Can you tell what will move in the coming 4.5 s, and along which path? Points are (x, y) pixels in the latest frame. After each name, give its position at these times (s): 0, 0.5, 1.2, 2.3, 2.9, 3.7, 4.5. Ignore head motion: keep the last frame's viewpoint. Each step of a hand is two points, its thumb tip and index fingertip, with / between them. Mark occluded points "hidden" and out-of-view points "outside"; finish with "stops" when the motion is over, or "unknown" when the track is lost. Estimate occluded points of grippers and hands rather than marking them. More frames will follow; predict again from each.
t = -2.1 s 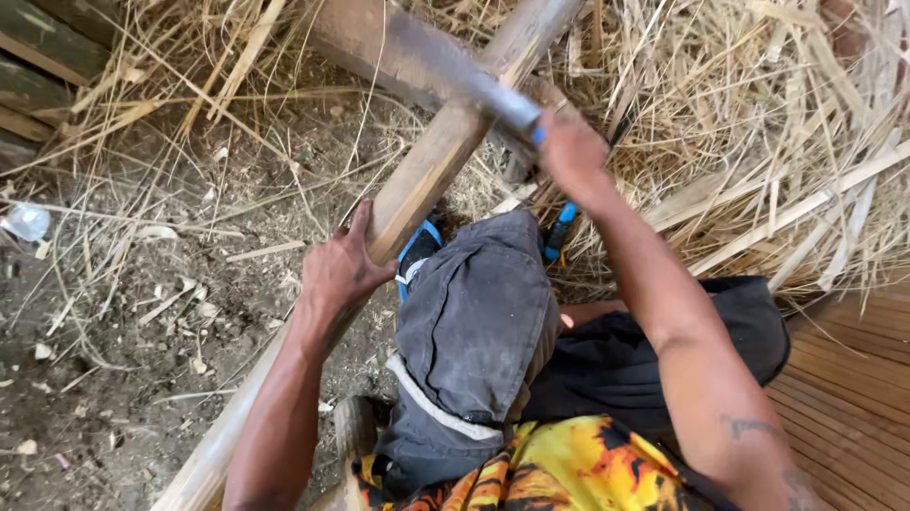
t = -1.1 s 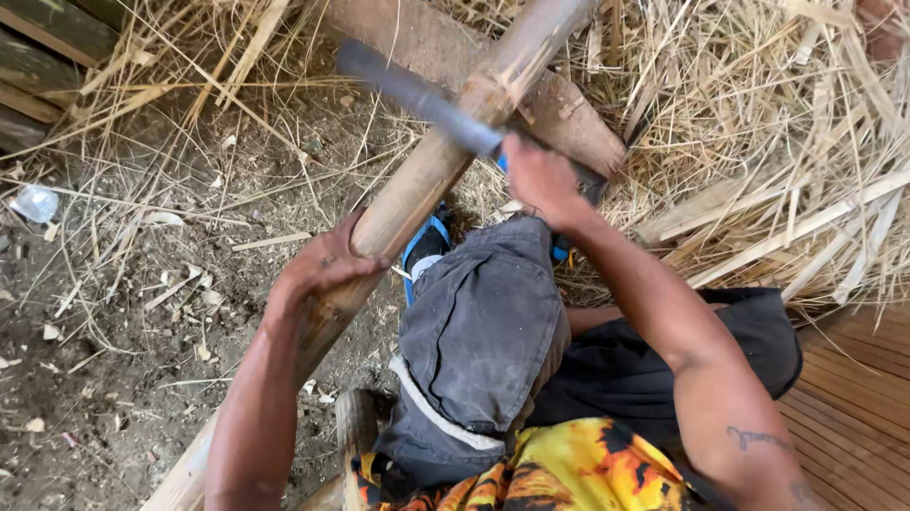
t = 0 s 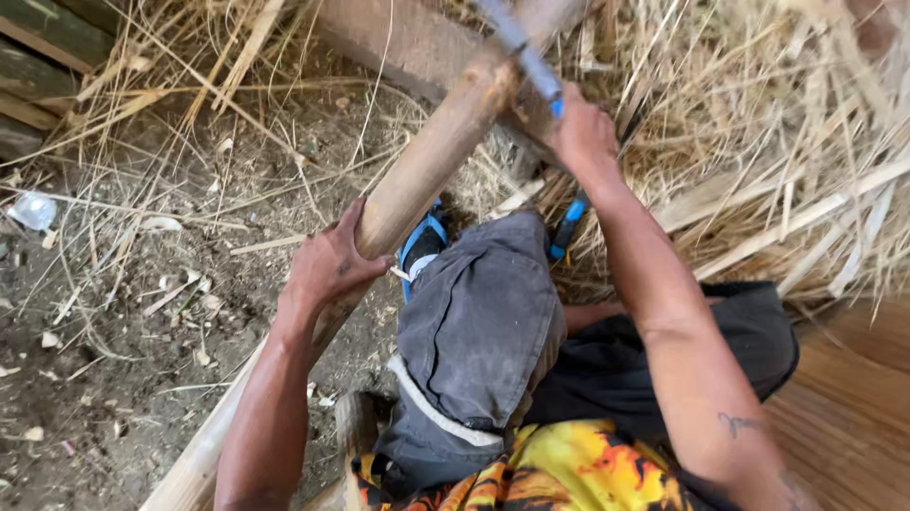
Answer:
long bamboo pole: (395, 210) (400, 213) (399, 216) (408, 215) (410, 208) (415, 211) (391, 187)
machete with blue handle: (529, 60) (494, 78) (503, 81) (431, 155) (464, 127) (475, 126) (529, 82)
left hand: (391, 263)/(357, 196) (398, 262)/(365, 193) (396, 263)/(371, 209) (406, 265)/(374, 203) (412, 265)/(377, 199) (410, 271)/(378, 209) (446, 180)/(424, 105)
right hand: (563, 116)/(566, 102) (546, 129)/(549, 122) (542, 146)/(548, 135) (504, 179)/(509, 171) (540, 142)/(540, 137) (552, 150)/(551, 146) (559, 153)/(580, 132)

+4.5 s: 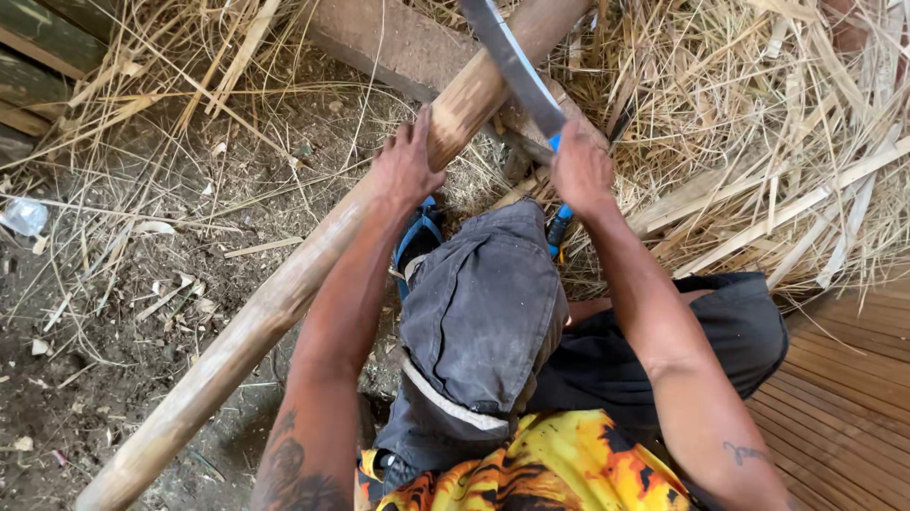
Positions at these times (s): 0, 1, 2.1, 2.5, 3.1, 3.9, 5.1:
long bamboo pole: (390, 185) (410, 198) (401, 196) (401, 196) (401, 197) (417, 193) (414, 197)
machete with blue handle: (526, 82) (461, 124) (467, 116) (435, 161) (544, 50) (449, 152) (541, 55)
left hand: (444, 178)/(422, 104) (417, 239)/(373, 193) (411, 232)/(369, 191) (409, 228)/(369, 193) (407, 230)/(371, 196) (418, 240)/(372, 189) (416, 237)/(378, 199)
right hand: (555, 152)/(576, 131) (492, 176)/(523, 158) (515, 153)/(544, 139) (486, 175)/(515, 163) (552, 87)/(567, 103) (497, 153)/(527, 140) (557, 108)/(581, 119)

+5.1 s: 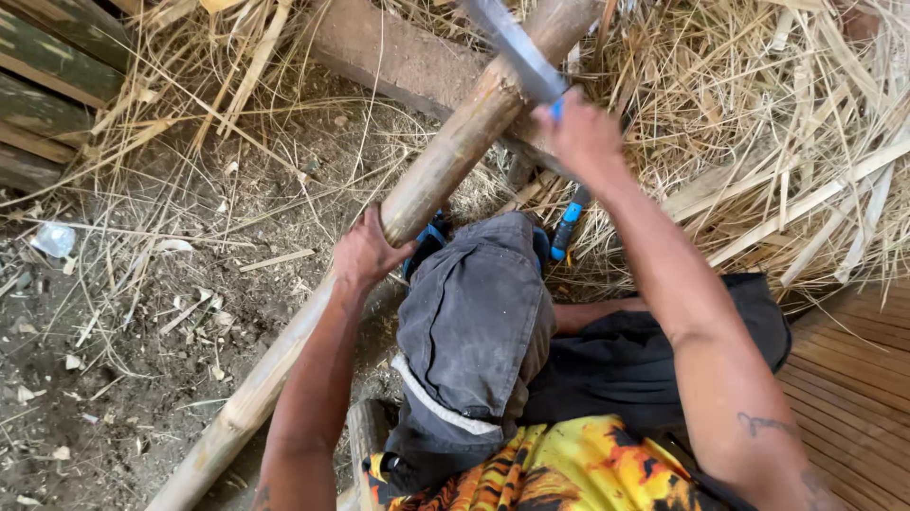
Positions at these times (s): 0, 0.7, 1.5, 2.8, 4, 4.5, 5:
machete with blue handle: (525, 60) (471, 115) (546, 70) (438, 170) (414, 197) (460, 135) (502, 86)
right hand: (543, 110)/(569, 119) (523, 155)/(542, 159) (560, 137)/(582, 124) (484, 187)/(516, 176) (466, 219)/(484, 194) (493, 173)/(525, 160) (524, 147)/(552, 141)

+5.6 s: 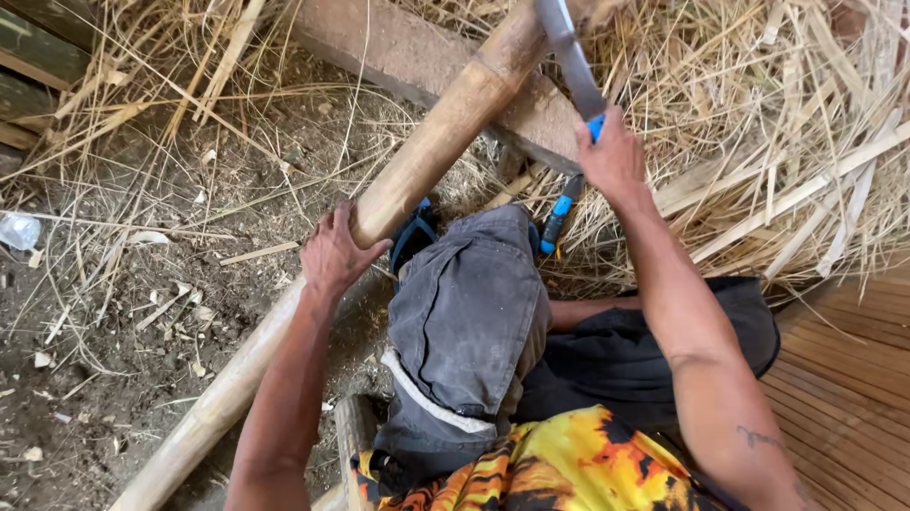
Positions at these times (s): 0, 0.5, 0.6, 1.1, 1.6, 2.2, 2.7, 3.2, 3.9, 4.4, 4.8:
long bamboo pole: (390, 202) (391, 207) (392, 206) (389, 210) (396, 205) (396, 209) (372, 195) (387, 210) stops
machete with blue handle: (573, 67) (535, 57) (537, 50) (540, 58) (502, 67) (449, 126) (528, 63) (421, 175) (473, 87) (478, 96) (575, 53)
right hand: (580, 124)/(600, 130) (540, 93)/(554, 109) (537, 90)/(556, 109) (547, 96)/(571, 114) (515, 109)/(544, 117) (487, 167)/(516, 164) (547, 119)/(572, 123) (472, 176)/(499, 167) (493, 132)/(526, 134) (503, 137)/(528, 141) (576, 83)/(596, 99)

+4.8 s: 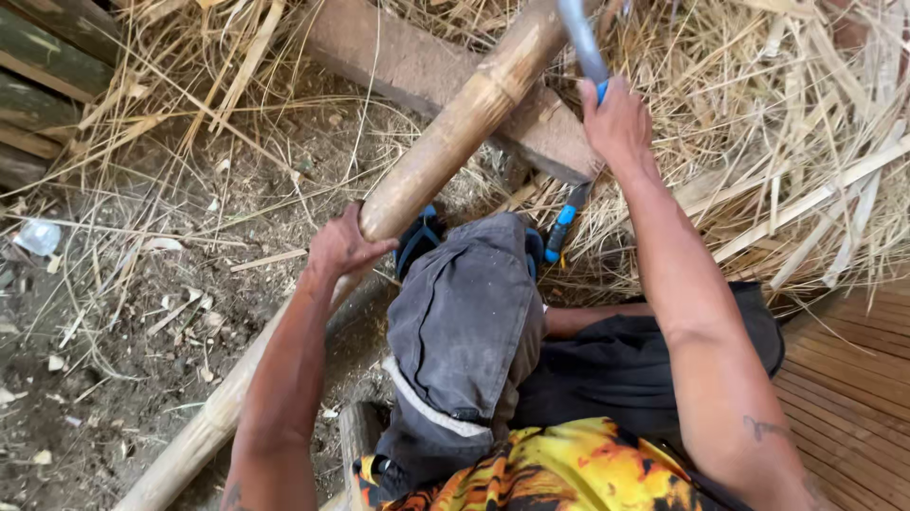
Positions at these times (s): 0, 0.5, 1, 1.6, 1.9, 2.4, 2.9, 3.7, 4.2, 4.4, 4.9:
long bamboo pole: (394, 204) (402, 202) (399, 205) (402, 202) (401, 202) (408, 208) (413, 208) (395, 196) (399, 199) (386, 214) (399, 220)
machete with blue handle: (584, 43) (432, 173) (522, 59) (523, 50) (592, 47) (546, 60) (579, 43) (541, 93) (572, 79) (544, 84) (504, 99)
left hand: (398, 242)/(357, 202) (403, 239)/(366, 194) (406, 240)/(367, 194) (404, 237)/(370, 197) (403, 238)/(366, 200) (410, 246)/(369, 198) (412, 250)/(371, 202) (440, 214)/(404, 145) (396, 244)/(373, 176) (327, 328)/(309, 259) (398, 261)/(372, 204)
right hand: (585, 74)/(606, 90) (479, 189)/(504, 168) (536, 110)/(562, 118) (537, 93)/(564, 106) (588, 83)/(594, 107) (555, 102)/(576, 116) (578, 81)/(596, 101) (570, 146)/(591, 148) (574, 145)/(599, 145) (550, 152)/(581, 135) (524, 163)/(550, 147)

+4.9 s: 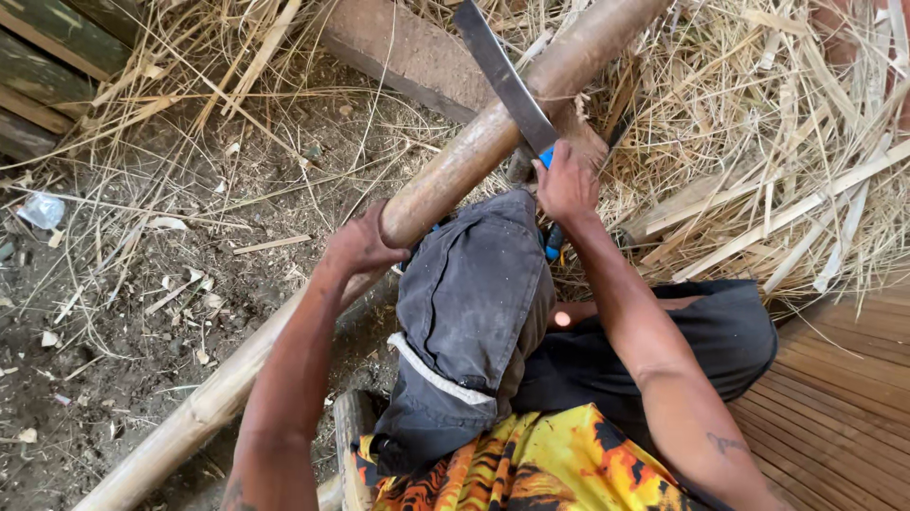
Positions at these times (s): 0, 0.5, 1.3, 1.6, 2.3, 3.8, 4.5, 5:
long bamboo pole: (409, 214) (412, 203) (414, 195) (410, 202) (417, 206) (422, 198) stops
machete with blue handle: (518, 99) (512, 85) (657, 41) (462, 170) (639, 40) (503, 108) (541, 81) (566, 70)
left hand: (407, 254)/(384, 197) (420, 239)/(386, 190) (409, 241)/(376, 193) (404, 240)/(371, 193) (414, 249)/(378, 197) (425, 235)/(384, 194) stops
right hand: (535, 163)/(560, 149) (536, 154)/(552, 140) (651, 108)/(667, 94) (542, 167)/(549, 157) (640, 97)/(647, 88) (561, 162)/(565, 147) (561, 139)/(577, 130) (570, 132)/(583, 118)

